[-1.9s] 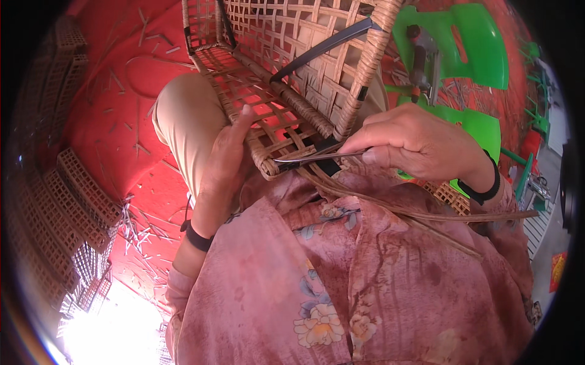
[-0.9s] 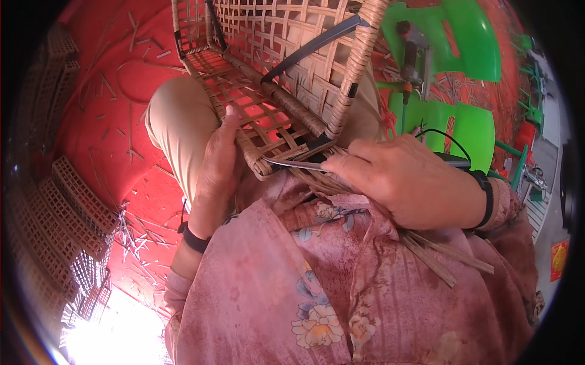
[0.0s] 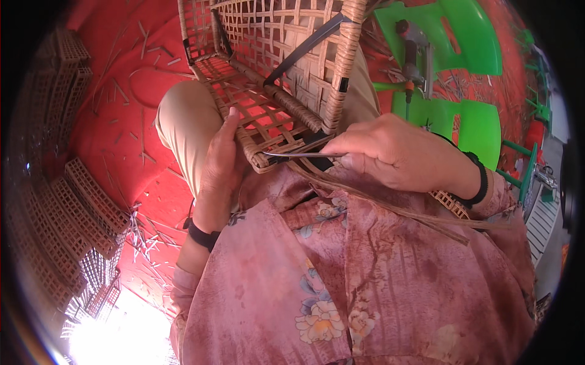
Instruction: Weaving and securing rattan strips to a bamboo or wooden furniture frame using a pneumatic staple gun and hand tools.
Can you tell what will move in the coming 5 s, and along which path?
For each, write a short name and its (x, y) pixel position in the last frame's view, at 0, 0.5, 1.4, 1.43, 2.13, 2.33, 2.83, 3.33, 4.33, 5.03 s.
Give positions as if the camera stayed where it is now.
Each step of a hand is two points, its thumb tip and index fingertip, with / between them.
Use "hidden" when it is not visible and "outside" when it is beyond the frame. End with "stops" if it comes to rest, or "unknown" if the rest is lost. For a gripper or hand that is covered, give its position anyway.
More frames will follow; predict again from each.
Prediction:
woven rattan furniture frame: (274, 68) (276, 69) (272, 69) (274, 70) (285, 55) (268, 32) (267, 44) outside (121, 70) (130, 67)
metal knife: (313, 155) (311, 155) (405, 80) (420, 82) (433, 120) (435, 125) hidden hidden hidden hidden
left hand: (235, 108)/(257, 106) (240, 105)/(265, 100) (252, 137)/(264, 139) (253, 138)/(263, 139) (252, 174)/(248, 139) (246, 169)/(250, 141) (263, 161)/(265, 140) (271, 168)/(257, 143) (216, 145)/(193, 123) (216, 144)/(185, 110)
right hand: (351, 156)/(334, 152) (350, 160)/(336, 153) (418, 115)/(410, 96) (426, 112)/(419, 94) (437, 133)/(442, 128) (428, 136)/(437, 131) (414, 101)/(416, 85) (282, 23)/outside outside (158, 52)/outside

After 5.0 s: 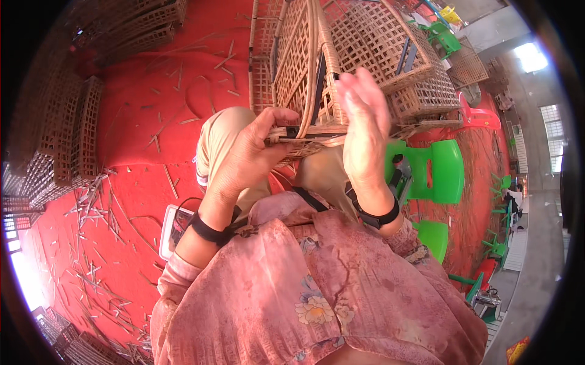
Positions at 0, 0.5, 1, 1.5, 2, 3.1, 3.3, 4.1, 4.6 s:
woven rattan furniture frame: (294, 73) (295, 72) (297, 71) (296, 40) (293, 57) (296, 50) (306, 46) (315, 80) (317, 74)
rattan binding strip: (311, 68) (325, 59) (313, 61) (290, 42) (316, 28) (306, 108) (299, 108) (306, 149) (307, 153)
left hand: (292, 149)/(295, 118) (286, 106)/(288, 126) (283, 112)/(288, 128) (279, 123)/(289, 138) (282, 113)/(291, 131) (298, 128)/(293, 120) (297, 141)/(304, 122) (301, 131)/(305, 119) (309, 126)/(312, 118)
right hand: (350, 91)/(360, 68) (337, 81)/(313, 84) (333, 84)/(306, 94) (319, 77)/(302, 89) (332, 59)/(309, 64) (312, 53)/(300, 54) (309, 57)/(299, 57) (319, 158)/(320, 147) (307, 158)/(311, 148)

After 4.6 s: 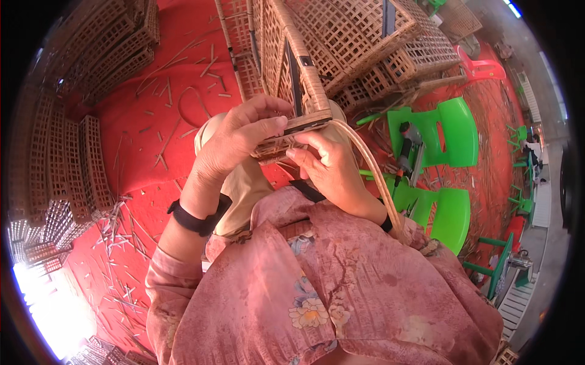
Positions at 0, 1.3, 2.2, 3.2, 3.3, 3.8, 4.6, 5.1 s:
woven rattan furniture frame: (279, 64) (272, 66) (274, 69) (272, 70) (274, 69) (267, 67) (265, 55) (270, 63)
rattan binding strip: (294, 146) (354, 191) (299, 156) (291, 147) (288, 155) (283, 145) (283, 39) hidden
left hand: (282, 121)/(288, 110) (285, 122)/(291, 115) (285, 121)/(294, 116) (282, 119)/(291, 118) (283, 118)/(290, 116) (285, 118)/(293, 117) (290, 140)/(290, 118) (293, 134)/(289, 117)
right hand: (292, 152)/(296, 141) (372, 193)/(318, 158) (304, 168)/(298, 164) (296, 151)/(294, 148) (301, 165)/(300, 152) (296, 134)/(301, 124) outside (297, 180)/(292, 162)

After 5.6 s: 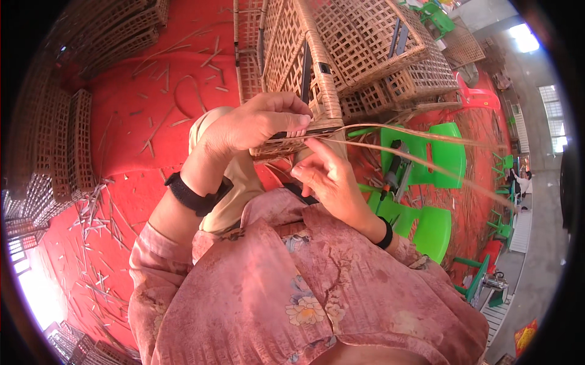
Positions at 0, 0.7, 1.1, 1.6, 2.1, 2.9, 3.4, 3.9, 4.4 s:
rattan binding strip: hidden (311, 169) (328, 202) (302, 157) (300, 150) (299, 148) (296, 147) (303, 153) (306, 159)
right hand: (299, 169)/(302, 144) (316, 200)/(321, 186) (332, 208)/(321, 185) (313, 172)/(309, 167) (305, 159)/(302, 160) (305, 157)/(304, 149) (302, 152)/(304, 145) (339, 141)/(342, 136) (305, 143)/(310, 125)

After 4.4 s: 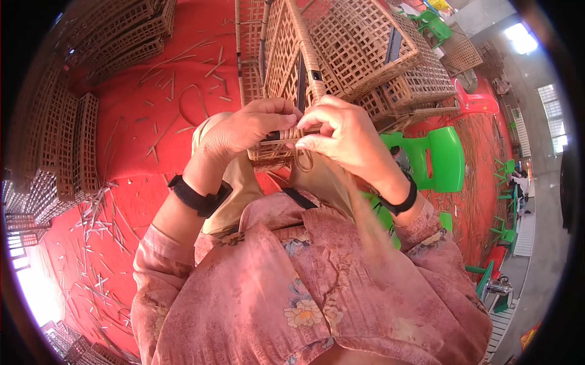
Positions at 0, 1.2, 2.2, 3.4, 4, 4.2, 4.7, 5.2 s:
rattan binding strip: (303, 157) (293, 77) hidden (303, 145) (311, 169) (310, 166) (307, 150) (307, 153)
left hand: (295, 120)/(301, 121) (300, 138)/(306, 116) (306, 130)/(309, 122) (314, 126)/(313, 126) stops
right hand: (302, 141)/(307, 125) (281, 52)/(288, 46) (316, 187)/(320, 186) (301, 155)/(306, 149) (316, 181)/(311, 159) (318, 175)/(311, 158) (308, 156)/(307, 160) (312, 150)/(311, 165)

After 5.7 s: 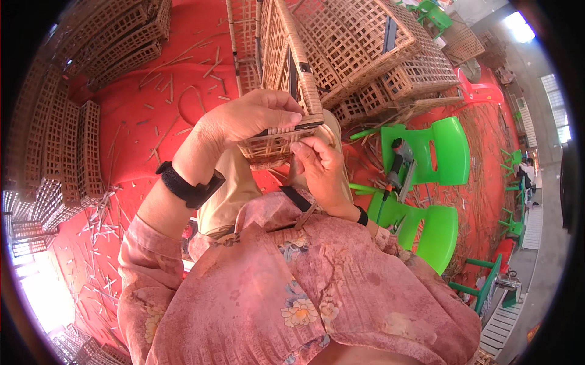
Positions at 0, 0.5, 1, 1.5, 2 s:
rattan binding strip: (297, 141) (300, 134) (297, 129) (313, 112) (296, 97)
left hand: (299, 118)/(303, 118) (297, 116)/(301, 121) (297, 118)/(299, 121) (296, 119)/(301, 123) (297, 106)/(299, 113)
right hand: (293, 147)/(294, 153) (304, 165)/(309, 154) (306, 131)/(311, 123) (332, 92)/(335, 88) (296, 74)/(300, 72)

